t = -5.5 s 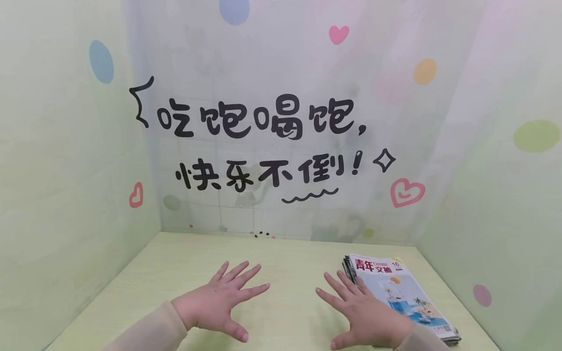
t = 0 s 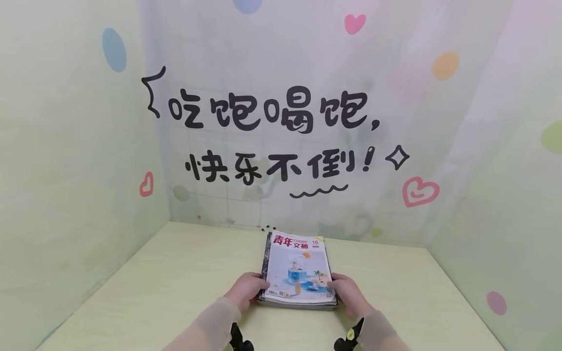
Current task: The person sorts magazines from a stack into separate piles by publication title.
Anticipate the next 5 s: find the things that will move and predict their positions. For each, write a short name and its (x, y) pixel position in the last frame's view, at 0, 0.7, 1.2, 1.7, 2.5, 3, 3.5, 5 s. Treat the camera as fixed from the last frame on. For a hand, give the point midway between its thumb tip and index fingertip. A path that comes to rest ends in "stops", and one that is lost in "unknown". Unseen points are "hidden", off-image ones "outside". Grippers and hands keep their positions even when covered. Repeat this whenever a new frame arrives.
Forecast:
white magazine with red title: (297, 265) (290, 259) (291, 259) (290, 266) (291, 278) (290, 278) (289, 276) (219, 252)
left hand: (257, 279) (247, 271) (252, 273) (251, 282) (250, 291) (251, 289) (250, 290) (177, 268)
right hand: (320, 277) (311, 268) (310, 275) (311, 282) (314, 293) (312, 295) (312, 295) (236, 271)

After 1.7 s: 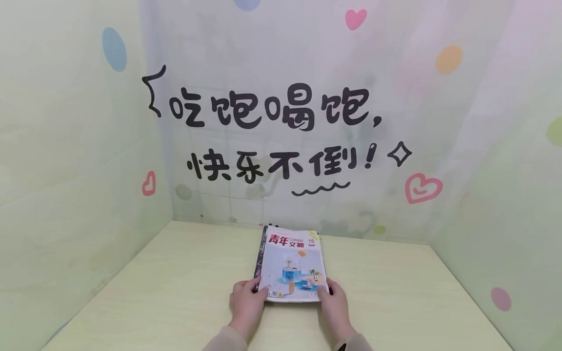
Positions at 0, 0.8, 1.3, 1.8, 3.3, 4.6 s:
white magazine with red title: (292, 264) (293, 276) (292, 276) (292, 274) (221, 250) (220, 255)
left hand: (254, 280) (253, 289) (253, 287) (253, 288) (180, 267) (177, 266)
right hand: (314, 280) (316, 290) (315, 292) (315, 292) (239, 269) (236, 274)

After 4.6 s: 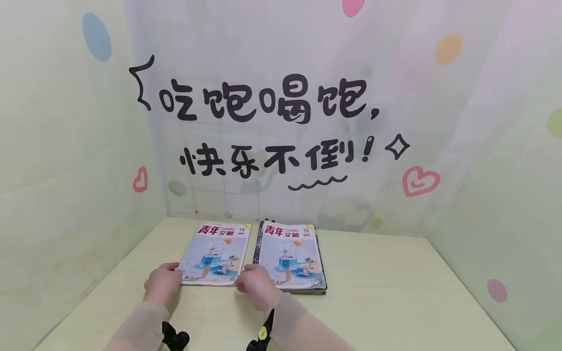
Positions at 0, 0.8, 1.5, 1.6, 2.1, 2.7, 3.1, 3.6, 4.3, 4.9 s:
white magazine with red title: (292, 255) (292, 255) (289, 255) (288, 256) (290, 258) (290, 264) (292, 266) (291, 271) stops
left hand: (171, 265) (244, 267) (251, 273) (250, 273) (251, 276) (249, 284) stops
right hand: (232, 272) (295, 261) (310, 273) (310, 273) (311, 275) (311, 283) (313, 288) stops

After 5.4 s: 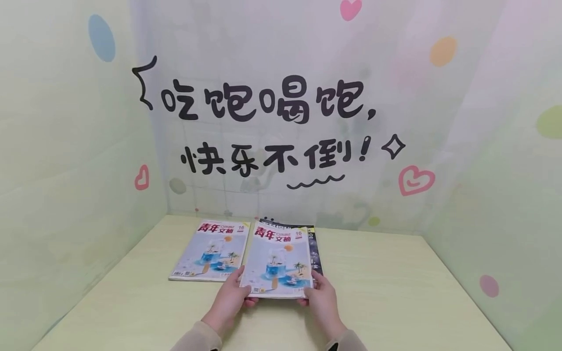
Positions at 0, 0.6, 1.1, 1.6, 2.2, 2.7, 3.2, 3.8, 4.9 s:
white magazine with red title: (278, 260) (246, 252) (217, 250) (208, 258) stops
dark-covered science magazine: (313, 249) (313, 249) (313, 249) (313, 249) (313, 249) (313, 249) (313, 249) (313, 249) (289, 250)
left hand: (237, 276) (205, 269) (173, 267) (166, 271) (158, 273) (169, 265) (218, 264) (249, 263) (246, 268)
right hand: (300, 280) (268, 270) (237, 265) (225, 273) (216, 278) (227, 278) (263, 268) (302, 261) (308, 269)

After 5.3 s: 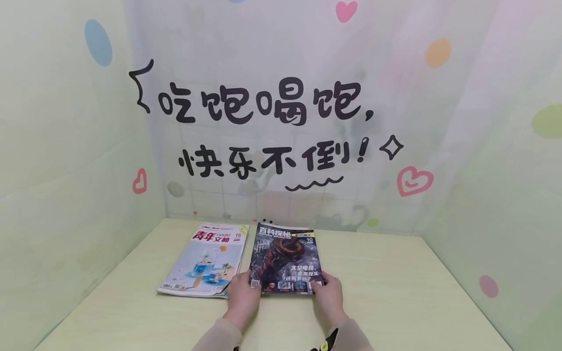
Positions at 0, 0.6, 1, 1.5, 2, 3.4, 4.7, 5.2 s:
dark-covered science magazine: (285, 259) (286, 264) (287, 265) (287, 267) (288, 268) (324, 257) (363, 260) (366, 261)
left hand: (245, 276) (244, 283) (243, 280) (245, 284) (245, 285) (284, 272) (336, 286) (340, 289)
right hand: (309, 275) (310, 280) (310, 279) (314, 283) (314, 287) (350, 280) (391, 281) (398, 282)

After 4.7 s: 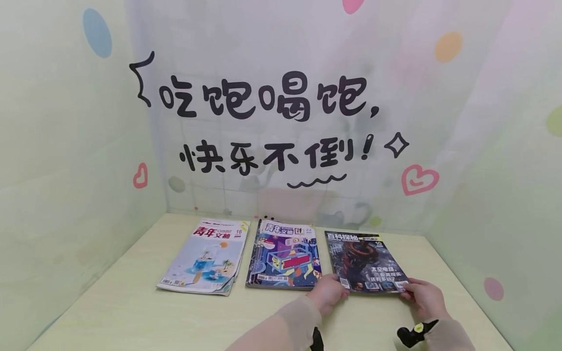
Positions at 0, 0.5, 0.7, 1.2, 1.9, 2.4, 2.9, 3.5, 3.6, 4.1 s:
left hand: (338, 286) (341, 289) (338, 290) (325, 284) (276, 267) (252, 268) (249, 272) (249, 274) (249, 275) (247, 281)
right hand: (394, 282) (400, 283) (401, 281) (373, 267) (323, 266) (312, 271) (310, 274) (308, 276) (309, 276) (310, 281)

